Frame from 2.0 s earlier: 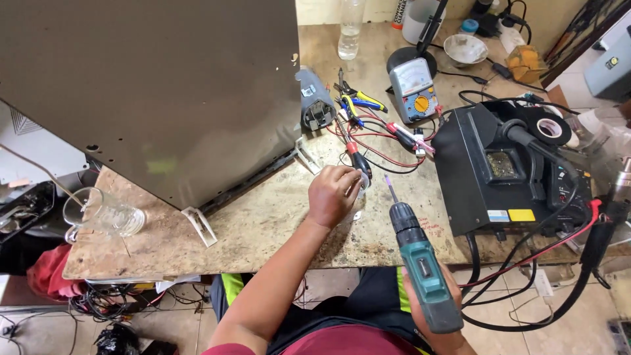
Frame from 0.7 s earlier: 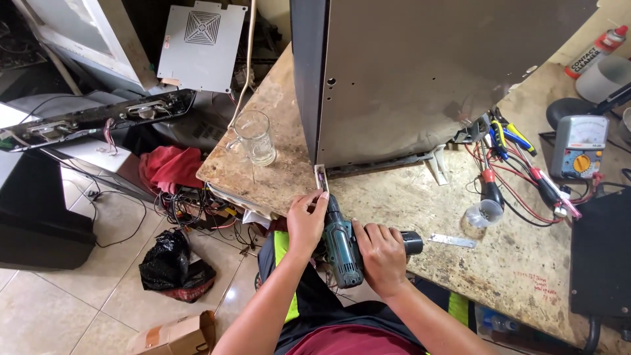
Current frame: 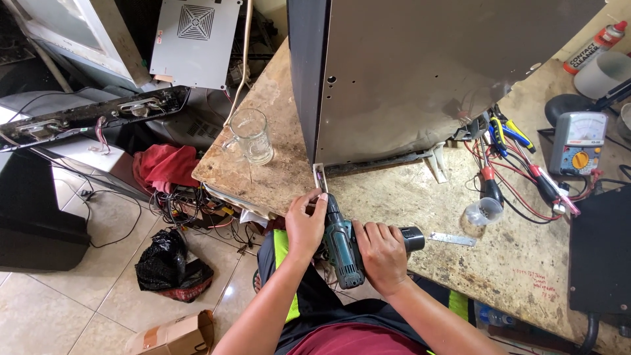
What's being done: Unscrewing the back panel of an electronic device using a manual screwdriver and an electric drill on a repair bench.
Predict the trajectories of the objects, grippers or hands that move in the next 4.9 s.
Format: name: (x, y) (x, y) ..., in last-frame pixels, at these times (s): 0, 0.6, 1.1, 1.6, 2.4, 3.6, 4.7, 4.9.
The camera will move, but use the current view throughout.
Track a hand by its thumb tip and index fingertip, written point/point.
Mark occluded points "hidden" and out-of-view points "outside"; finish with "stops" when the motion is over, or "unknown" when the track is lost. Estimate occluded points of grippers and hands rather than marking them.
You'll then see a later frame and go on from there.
teal cordless drill: (344, 248) (345, 251) (345, 250) (356, 258) (434, 300) (485, 226) (475, 214) (475, 214)
white plastic stand foot: (319, 179) (319, 179) (319, 181) (321, 189) (307, 188) stops
left hand: (323, 196)/(322, 191) (334, 199)/(319, 190) (321, 177)/(312, 170) (316, 176)/(312, 169) (409, 193)/(404, 193) (467, 189)/(448, 183) (459, 182)/(441, 175) (459, 182)/(441, 175)
right hand: (363, 231)/(356, 218) (362, 235)/(357, 224) (364, 234)/(359, 224) (377, 243)/(369, 230) (454, 291)/(449, 271) (504, 216)/(501, 206) (493, 202)/(493, 196) (493, 202)/(493, 195)

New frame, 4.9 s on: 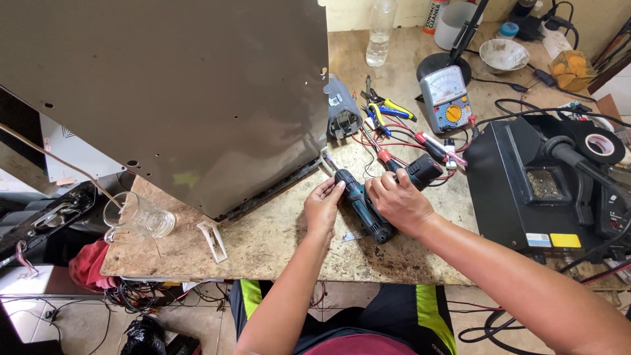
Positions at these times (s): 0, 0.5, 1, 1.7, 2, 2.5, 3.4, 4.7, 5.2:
teal cordless drill: (368, 206) (367, 205) (367, 208) (417, 290) (435, 305) (449, 309) (389, 250) (373, 213) (371, 214)
left hand: (342, 183)/(331, 180) (344, 184)/(332, 179) (345, 187)/(329, 181) (335, 188)/(336, 181) (328, 189)/(325, 182) (332, 182)/(331, 182) (334, 203)/(338, 203) (340, 183)/(338, 179) (344, 191)/(345, 182)
right hand: (378, 189)/(376, 183) (379, 191)/(378, 184) (382, 193)/(380, 187) (439, 286)/(430, 258) (446, 308)/(445, 274) (457, 316)/(458, 276) (367, 258)/(362, 250) (352, 212)/(349, 207) (351, 211)/(346, 213)

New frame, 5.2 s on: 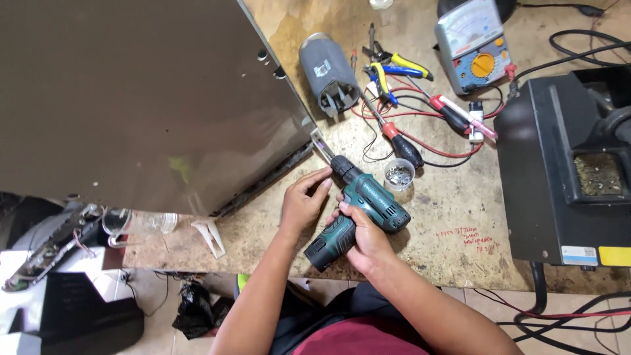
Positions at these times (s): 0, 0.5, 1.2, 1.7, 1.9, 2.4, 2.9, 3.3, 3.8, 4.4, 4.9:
teal cordless drill: (365, 204) (365, 204) (364, 202) (368, 200) (368, 200) (367, 199) (367, 202) (370, 209) (374, 212) (422, 273) (469, 282)
left hand: (330, 182)/(332, 170) (326, 181)/(331, 171) (324, 179)/(329, 169) (325, 179)/(329, 171) (323, 177)/(328, 171) (320, 179)/(325, 174) (318, 179)/(323, 175) (316, 179)/(319, 173) (317, 182)/(319, 174) (355, 191)/(360, 182) (374, 198)/(371, 185)
right hand: (341, 203)/(337, 203) (340, 203)/(337, 203) (337, 202)/(335, 204) (340, 199)/(339, 201) (339, 199)/(339, 202) (340, 199)/(340, 205) (338, 203)/(337, 204) (339, 209)/(338, 216) (345, 214)/(345, 212) (387, 276)/(384, 253) (436, 301)/(437, 295)

